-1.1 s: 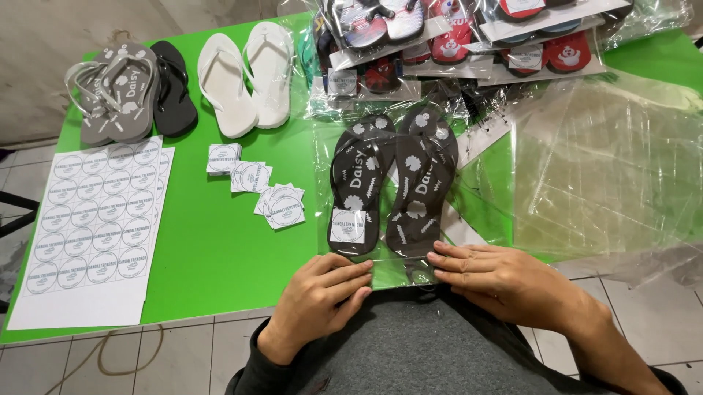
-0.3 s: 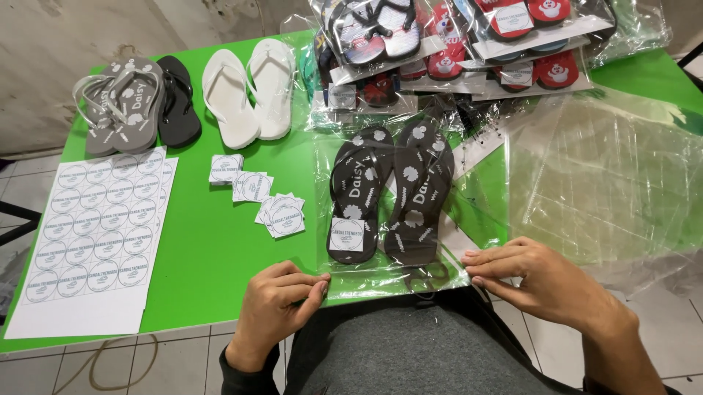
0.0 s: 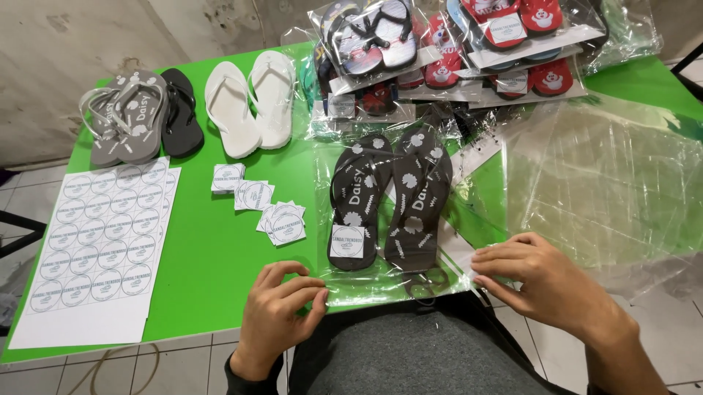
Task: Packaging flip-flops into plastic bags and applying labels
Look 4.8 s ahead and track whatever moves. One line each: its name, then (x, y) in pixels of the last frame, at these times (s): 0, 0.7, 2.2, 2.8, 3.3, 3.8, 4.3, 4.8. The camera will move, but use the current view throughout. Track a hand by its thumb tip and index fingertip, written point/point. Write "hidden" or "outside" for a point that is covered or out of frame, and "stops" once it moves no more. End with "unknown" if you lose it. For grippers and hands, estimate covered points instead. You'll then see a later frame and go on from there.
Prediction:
black Daisy flip-flops in a clear plastic bag: (390, 206) (390, 208) (387, 209) (388, 219) (391, 219) (408, 220) (393, 99) (373, 20)
left hand: (329, 292)/(325, 292) (408, 296)/(389, 231) (357, 268)/(308, 221) (360, 276)/(330, 230) (358, 276)/(336, 233) (363, 278)/(351, 244) (342, 181)/(323, 126) (329, 65)/(307, 44)
right hand: (477, 287)/(466, 268) (396, 308)/(396, 234) (457, 247)/(469, 193) (478, 237)/(442, 223) (478, 234)/(438, 216) (436, 260)/(465, 218) (436, 143)/(434, 98) (422, 22)/outside

